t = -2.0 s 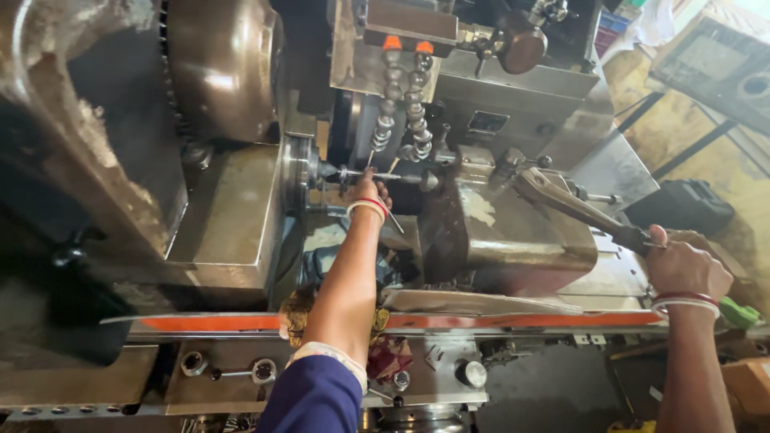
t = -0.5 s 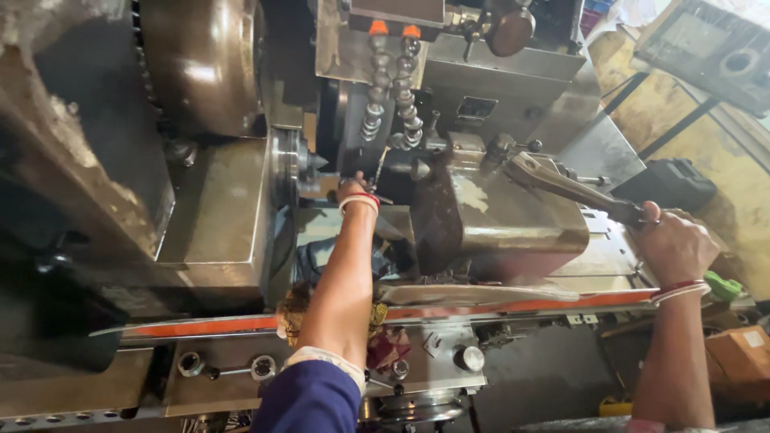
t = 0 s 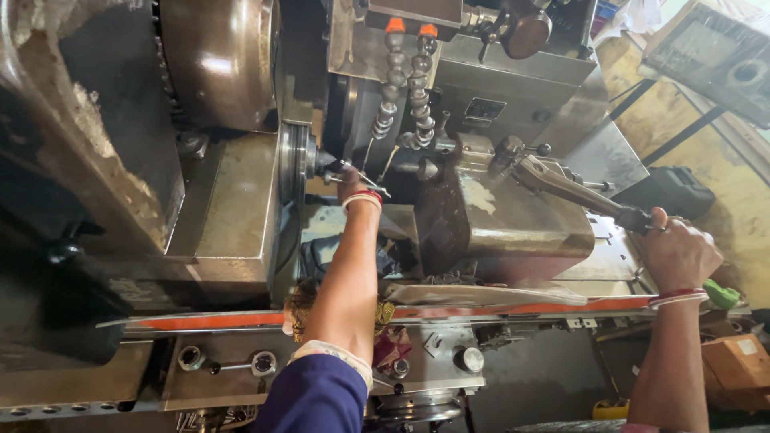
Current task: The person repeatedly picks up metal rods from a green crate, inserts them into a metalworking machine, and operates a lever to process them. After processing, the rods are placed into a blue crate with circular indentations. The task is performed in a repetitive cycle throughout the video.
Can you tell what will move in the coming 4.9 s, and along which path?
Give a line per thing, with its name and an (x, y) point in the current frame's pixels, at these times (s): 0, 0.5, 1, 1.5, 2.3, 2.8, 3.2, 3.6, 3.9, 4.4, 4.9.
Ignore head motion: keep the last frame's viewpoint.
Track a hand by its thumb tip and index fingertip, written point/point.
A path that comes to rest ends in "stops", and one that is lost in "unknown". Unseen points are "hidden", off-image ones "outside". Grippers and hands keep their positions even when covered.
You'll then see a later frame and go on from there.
long metal lever with black grip: (584, 196) (583, 199) (588, 201) (572, 217) hidden hidden hidden hidden hidden hidden hidden
thin steel rod: (367, 185) (356, 175) (361, 174) (362, 210) hidden hidden hidden outside outside outside hidden
thin steel rod: (365, 180) (372, 163) (378, 168) (378, 168) (378, 168) (378, 168) (378, 168) hidden hidden hidden hidden
small metal clamp collar: (331, 178) (328, 183) (327, 181) (348, 174) outside outside outside outside outside hidden hidden
left hand: (345, 160)/(350, 163) (341, 155)/(342, 154) (341, 154)/(349, 156) (372, 186)/(371, 174) outside outside outside outside outside outside outside
right hand: (659, 210)/(664, 233) (654, 220)/(665, 248) (638, 242)/(666, 233) (373, 391)/(370, 371) (212, 424)/(216, 391) outside outside outside outside outside outside

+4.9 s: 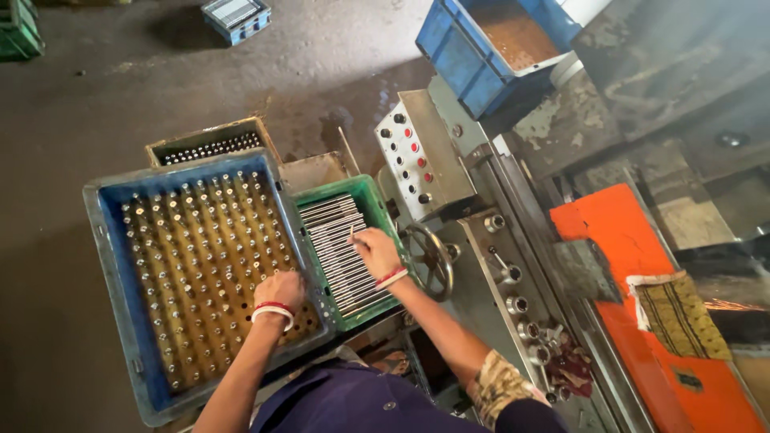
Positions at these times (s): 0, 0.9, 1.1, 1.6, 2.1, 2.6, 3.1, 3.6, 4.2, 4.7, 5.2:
thin steel rod: hidden (361, 310) (368, 312) (350, 335) (328, 360) (304, 292) (285, 239) (297, 219) (313, 286) hidden hidden
small metal clamp collar: hidden (337, 290) (347, 291) (353, 301) (359, 304) (378, 305) hidden hidden hidden hidden hidden
small metal hex key: (353, 235) hidden hidden hidden (390, 340) (395, 335) hidden hidden outside hidden hidden
left hand: (299, 281)/(294, 288) (342, 275)/(348, 282) (352, 276)/(360, 282) (382, 298)/(370, 301) (387, 305)/(376, 324) (405, 309)/(393, 328) (344, 244)/(355, 220) (341, 236)/(358, 219) (338, 243)/(337, 246) (503, 240)/(504, 244) outside
right hand: (354, 246)/(353, 240) (373, 332)/(382, 331) (377, 336)/(388, 335) (395, 343)/(393, 348) (401, 354)/(403, 346) (395, 351)/(408, 380) (485, 395)/(480, 427) (468, 424)/outside outside outside outside

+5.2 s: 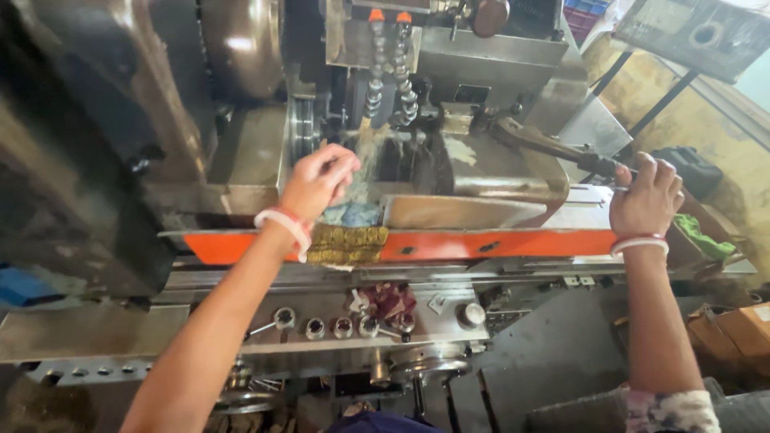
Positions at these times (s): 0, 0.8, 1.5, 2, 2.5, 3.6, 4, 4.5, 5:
long metal lever with black grip: (565, 150) (553, 144) (552, 143) (550, 142) (548, 145) (551, 146) (549, 143) (552, 146) (545, 151)
thin steel rod: hidden (375, 133) (374, 135) (374, 135) (373, 134) (364, 158) (359, 148) stops
thin steel rod: hidden (386, 159) (382, 162) (381, 162) (379, 159) (376, 161) (365, 135) stops
small metal clamp collar: hidden (342, 135) (342, 132) (342, 133) (342, 134) (337, 152) stops
left hand: (349, 163)/(355, 171) (363, 120)/(370, 129) (358, 118)/(370, 125) (360, 121)/(368, 125) (346, 119)/(365, 125) (349, 138)/(358, 144) (341, 133)/(344, 134) stops
right hand: (622, 173)/(638, 163) (611, 155)/(622, 182) (609, 154)/(620, 180) (608, 153)/(619, 177) (609, 156)/(620, 179) (613, 152)/(623, 170) (611, 150)/(619, 164) (611, 153)/(622, 169) (598, 166)/(613, 195)

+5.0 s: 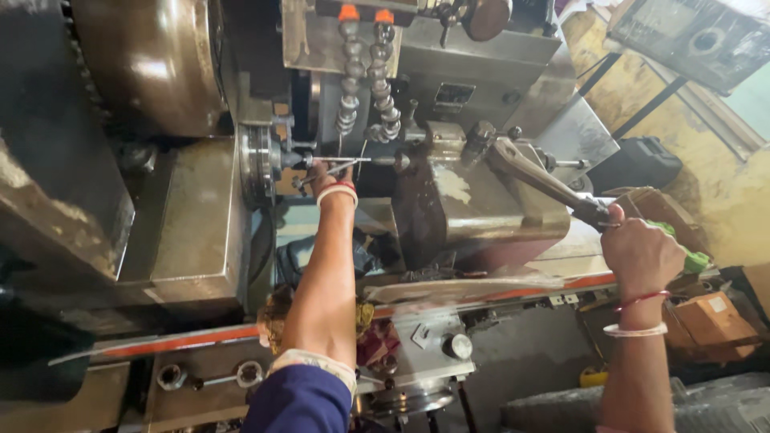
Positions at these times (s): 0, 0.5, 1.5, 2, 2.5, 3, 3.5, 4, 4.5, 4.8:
thin steel rod: (331, 170) (340, 183) hidden hidden hidden outside outside hidden hidden hidden
small metal clamp collar: (300, 183) (237, 284) outside outside outside outside outside hidden hidden hidden
left hand: (307, 153)/(311, 151) (321, 158)/(325, 156) outside outside outside outside outside outside outside outside
right hand: (616, 211)/(629, 242) (600, 240)/(629, 217) outside/(206, 412) outside outside outside outside outside outside outside

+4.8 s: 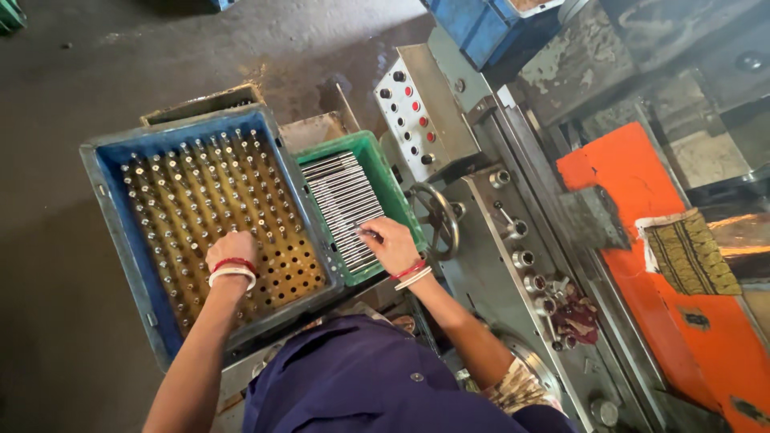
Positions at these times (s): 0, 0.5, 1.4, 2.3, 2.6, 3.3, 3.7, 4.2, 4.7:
thin steel rod: hidden (276, 240) (340, 268) (354, 247) (352, 261) (345, 299) (374, 272) (404, 245) (599, 200)
small metal clamp collar: hidden hidden hidden (335, 240) (346, 220) (377, 246) (389, 254) (421, 203) (626, 173)
small metal hex key: (367, 233) (358, 233) hidden hidden hidden (407, 270) (402, 287) hidden hidden
left hand: (243, 241)/(242, 245) (273, 231)/(259, 235) (320, 221)/(322, 241) (339, 222)/(346, 228) (362, 212)/(359, 214) (406, 248)/(395, 263) (414, 259)/(400, 273) (428, 195)/(422, 204) (644, 160)/(646, 163)
right hand: (361, 236)/(363, 228) (348, 239)/(350, 226) (342, 267)/(350, 269) (363, 256)/(375, 257) (383, 264)/(385, 263) (417, 290)/(419, 279) (401, 302)/(420, 315) (489, 278)/(508, 305) outside

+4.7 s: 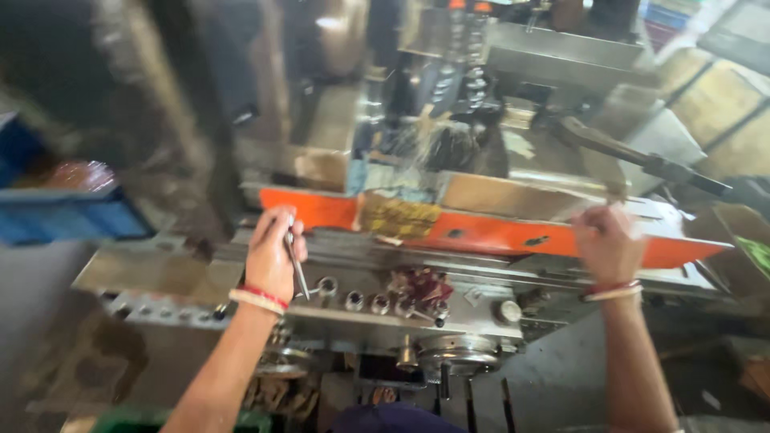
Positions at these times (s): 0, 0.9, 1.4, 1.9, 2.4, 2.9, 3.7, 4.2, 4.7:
long metal lever with black grip: (638, 156) (616, 148) (614, 147) (617, 145) (613, 143) (610, 143) (618, 142) (610, 140) (615, 131)
thin steel rod: hidden (436, 125) (436, 128) (435, 128) (433, 125) (430, 140) (423, 135) (418, 131) (417, 132)
thin steel rod: (297, 269) (443, 150) (439, 154) (437, 153) (438, 148) (444, 148) (424, 130) (428, 118) (430, 118)
small metal clamp collar: hidden (401, 119) (400, 122) (400, 122) (401, 123) (404, 125) (391, 136) stops
small metal clamp collar: (288, 235) hidden hidden hidden hidden hidden (405, 125) stops
left hand: (284, 216)/(290, 214) (424, 112)/(428, 119) (418, 114)/(424, 120) (418, 114)/(425, 119) (408, 109)/(423, 116) (408, 122)/(414, 124) (405, 119)/(409, 125) (402, 113)/(403, 114) (402, 114)/(407, 115)
right hand: (576, 215)/(590, 221) (684, 161)/(694, 196) (684, 162)/(693, 199) (682, 160)/(693, 194) (683, 161)/(693, 196) (667, 173)/(677, 201) (689, 156)/(698, 188) (676, 165)/(690, 197) (658, 174)/(692, 156)

